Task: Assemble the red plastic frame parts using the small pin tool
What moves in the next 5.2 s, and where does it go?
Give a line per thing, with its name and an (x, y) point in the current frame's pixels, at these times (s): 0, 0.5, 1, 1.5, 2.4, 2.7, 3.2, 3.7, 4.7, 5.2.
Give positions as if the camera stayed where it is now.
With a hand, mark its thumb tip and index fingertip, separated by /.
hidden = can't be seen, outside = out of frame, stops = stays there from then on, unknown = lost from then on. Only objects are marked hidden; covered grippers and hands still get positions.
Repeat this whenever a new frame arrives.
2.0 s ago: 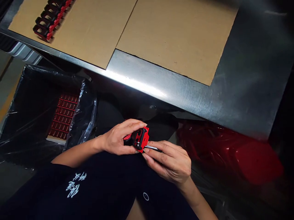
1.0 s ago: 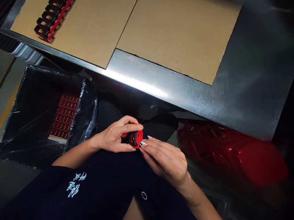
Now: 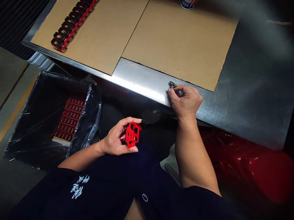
red and black plastic frame: (133, 135) (138, 141) (139, 144) (139, 145) (140, 146) (140, 146) (140, 147) (140, 148) (141, 148) (139, 143)
red and black plastic frame: (123, 138) hidden hidden hidden hidden hidden hidden hidden hidden (130, 141)
left hand: (138, 154)/(134, 118) (141, 146)/(142, 129) (140, 145)/(145, 132) (139, 144)/(147, 133) (141, 145)/(147, 132) (139, 145)/(148, 132) (140, 147)/(149, 133) (140, 148)/(150, 134) (141, 151)/(150, 136) (143, 161)/(146, 127)
right hand: (171, 89)/(173, 91) (140, 140)/(137, 138) (141, 139)/(137, 146) (140, 139)/(139, 149) (143, 140)/(138, 148) (144, 142)/(141, 151) (145, 144)/(146, 154) (145, 144)/(148, 156) (148, 147)/(147, 158) (143, 152)/(138, 154)

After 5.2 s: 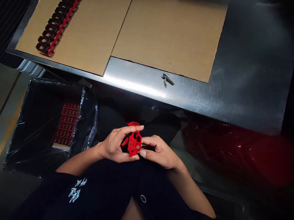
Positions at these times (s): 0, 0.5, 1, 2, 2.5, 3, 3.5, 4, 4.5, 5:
red and black plastic frame: (135, 144) (134, 140) (135, 147) (136, 151) (137, 153) (137, 153) (137, 153) (138, 152) (137, 153) (135, 145)
left hand: (140, 161)/(139, 127) (140, 160)/(138, 123) (136, 147)/(141, 131) (135, 153)/(141, 136) (138, 156)/(143, 138) (138, 159)/(143, 139) (137, 159)/(143, 137) (137, 158)/(144, 138) (137, 160)/(144, 138) (140, 161)/(141, 131)
right hand: (138, 152)/(135, 154) (137, 148)/(134, 150) (139, 138)/(133, 141) (139, 140)/(141, 153) (140, 143)/(146, 156) (142, 145)/(149, 158) (142, 144)/(148, 157) (141, 142)/(148, 155) (142, 148)/(139, 156) (146, 139)/(140, 135)

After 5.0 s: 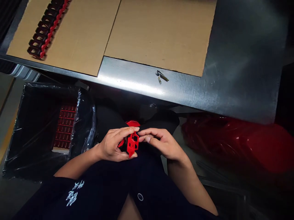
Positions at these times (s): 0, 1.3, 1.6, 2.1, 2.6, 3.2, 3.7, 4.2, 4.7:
red and black plastic frame: (133, 144) (132, 138) (132, 137) (133, 136) (133, 133) (134, 133) (135, 131) (143, 127) (141, 132)
red and black plastic frame: (122, 144) (122, 141) (123, 140) (125, 138) (125, 136) (125, 136) (125, 135) (124, 134) (121, 133)
left hand: (138, 158)/(136, 128) (136, 157)/(131, 124) (139, 155)/(132, 124) (139, 153)/(132, 123) (140, 149)/(132, 120) (139, 147)/(132, 119) (139, 146)/(132, 118) (137, 143)/(134, 120) (133, 135)/(129, 138)
right hand: (144, 137)/(137, 133) (139, 148)/(132, 146) (136, 145)/(129, 143) (135, 143)/(129, 142) (135, 139)/(131, 140) (135, 139)/(132, 136) (137, 139)/(135, 134) (148, 131)/(146, 122) (145, 132)/(144, 121)

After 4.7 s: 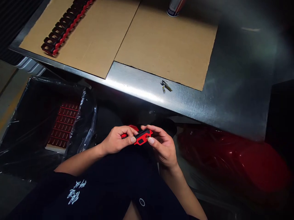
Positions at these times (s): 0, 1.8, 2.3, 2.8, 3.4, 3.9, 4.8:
red and black plastic frame: (143, 137) hidden hidden (60, 151) hidden hidden hidden
red and black plastic frame: (125, 135) hidden hidden (50, 136) (139, 126) (139, 130) (135, 137)
right hand: (149, 137)/(149, 126) (117, 129)/(122, 124) (119, 131)/(124, 126) (118, 130)/(119, 125) (132, 134)/(137, 138) (133, 138)/(136, 143) (141, 146)/(136, 139)

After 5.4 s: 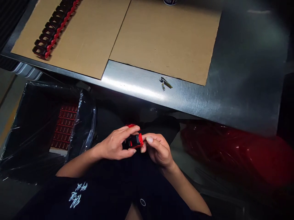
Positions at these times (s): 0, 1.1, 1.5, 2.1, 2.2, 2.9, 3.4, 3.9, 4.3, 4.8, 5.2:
red and black plastic frame: (135, 141) (134, 132) (134, 136) (134, 136) (134, 136) (135, 141) (138, 141) (139, 146) (138, 144) (138, 143) (139, 136)
left hand: (135, 149)/(142, 127) (129, 140)/(129, 122) (138, 150)/(136, 121) (137, 149)/(134, 122) (137, 149)/(135, 122) (136, 150)/(128, 123) (137, 145)/(127, 139) (141, 154)/(131, 136) (141, 159)/(127, 125) (139, 155)/(128, 121) (135, 151)/(135, 122)
right hand: (148, 137)/(138, 142) (132, 143)/(131, 145) (131, 144)/(128, 146) (135, 142)/(130, 145) (137, 141)/(131, 143) (140, 141)/(137, 137) (137, 144)/(136, 138) (142, 142)/(137, 137) (142, 139)/(135, 137) (143, 138)/(139, 136) (139, 141)/(139, 141)

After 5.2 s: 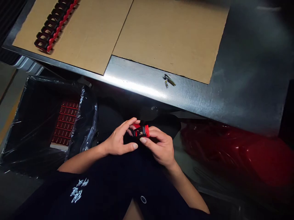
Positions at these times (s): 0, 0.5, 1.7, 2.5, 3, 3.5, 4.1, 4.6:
red and black plastic frame: (141, 132) (133, 133) (138, 143) (142, 142) (142, 140) (140, 139) (139, 139) (130, 136)
small metal clipper tool: (169, 80) (169, 80) (151, 152) (152, 150) (151, 148) (149, 148) (147, 150) (169, 117)
left hand: (137, 147)/(136, 118) (138, 147)/(134, 120) (139, 154)/(143, 130) (145, 155)/(147, 127) (143, 159)/(144, 125) (141, 158)/(143, 126) (142, 158)/(142, 127) (135, 154)/(130, 123)
right hand: (141, 137)/(140, 137) (157, 120)/(151, 116) (152, 154)/(149, 153) (149, 155)/(149, 156) (147, 153)/(147, 154) (146, 153)/(145, 152) (145, 153)/(142, 152) (165, 121)/(168, 120)

